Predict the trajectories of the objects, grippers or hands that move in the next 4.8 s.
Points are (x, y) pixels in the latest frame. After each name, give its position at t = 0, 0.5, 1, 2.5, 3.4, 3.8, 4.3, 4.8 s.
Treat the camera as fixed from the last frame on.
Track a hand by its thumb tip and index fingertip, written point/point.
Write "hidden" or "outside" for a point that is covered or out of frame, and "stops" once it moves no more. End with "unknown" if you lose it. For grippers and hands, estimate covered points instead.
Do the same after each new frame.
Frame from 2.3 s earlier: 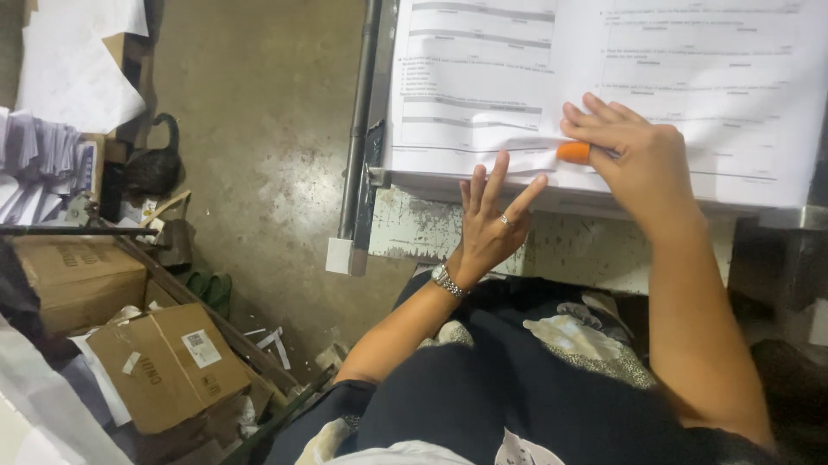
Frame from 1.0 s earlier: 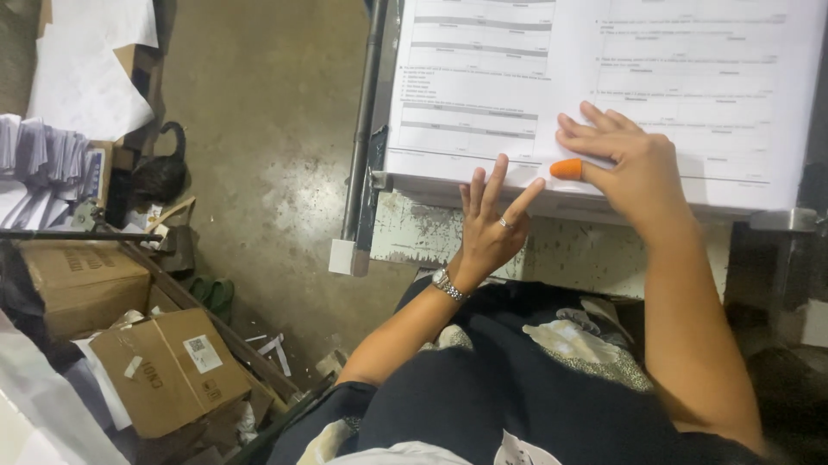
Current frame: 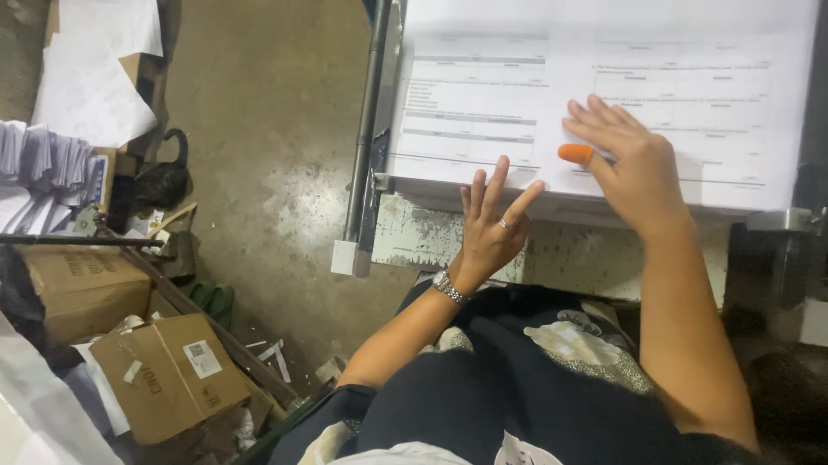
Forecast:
right hand: (574, 151)/(563, 119) (564, 165)/(559, 131) (555, 177)/(562, 131) (568, 175)/(562, 137) (569, 156)/(559, 144) (559, 172)/(563, 142) (557, 177)/(562, 142) (572, 155)/(562, 147)

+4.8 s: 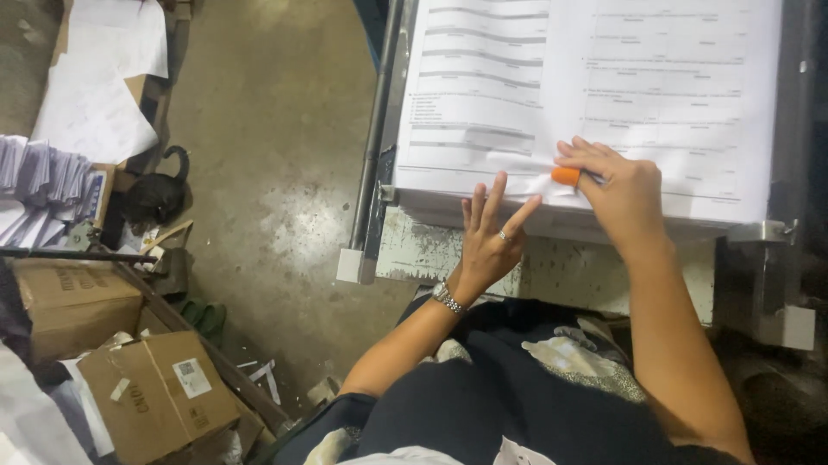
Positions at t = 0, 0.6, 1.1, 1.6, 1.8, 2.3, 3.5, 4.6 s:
right hand: (565, 172)/(556, 165) (558, 174)/(553, 164) (547, 189)/(551, 161) (561, 173)/(559, 151) (551, 186)/(553, 157) (565, 172)/(559, 149) (563, 165)/(550, 151) (562, 162)/(549, 153)

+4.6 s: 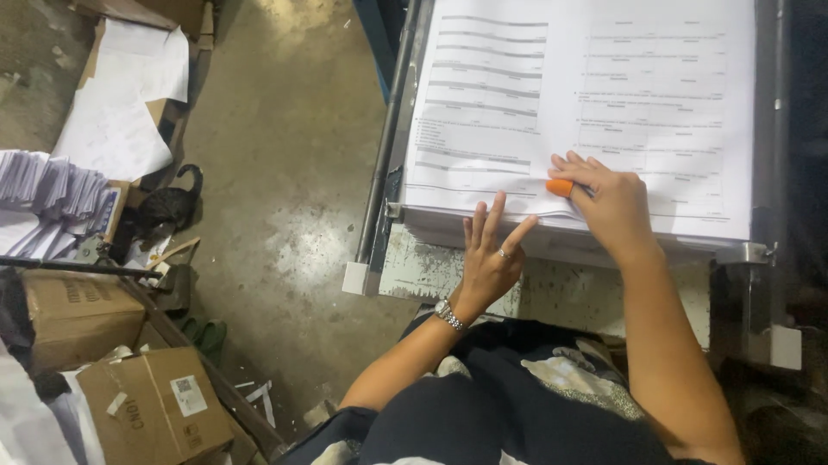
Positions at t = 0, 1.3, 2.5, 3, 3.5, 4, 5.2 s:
right hand: (558, 183)/(546, 175) (546, 202)/(542, 166) (570, 186)/(545, 174) (548, 208)/(547, 178) (550, 213)/(550, 177) (563, 191)/(547, 179) (552, 204)/(552, 179)

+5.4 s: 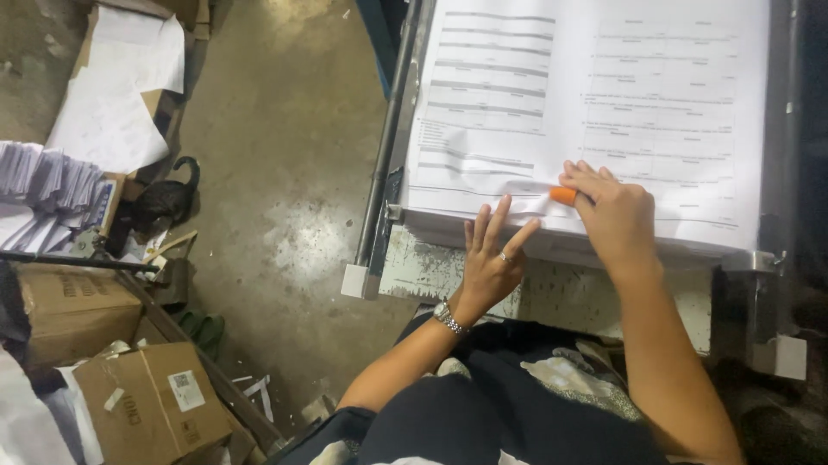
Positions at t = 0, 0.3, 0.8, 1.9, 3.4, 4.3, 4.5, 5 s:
right hand: (568, 190)/(557, 179) (558, 210)/(557, 177) (564, 186)/(556, 177) (551, 211)/(552, 182) (562, 193)/(556, 173) (565, 186)/(554, 172) (551, 213)/(556, 179) (569, 186)/(559, 174)

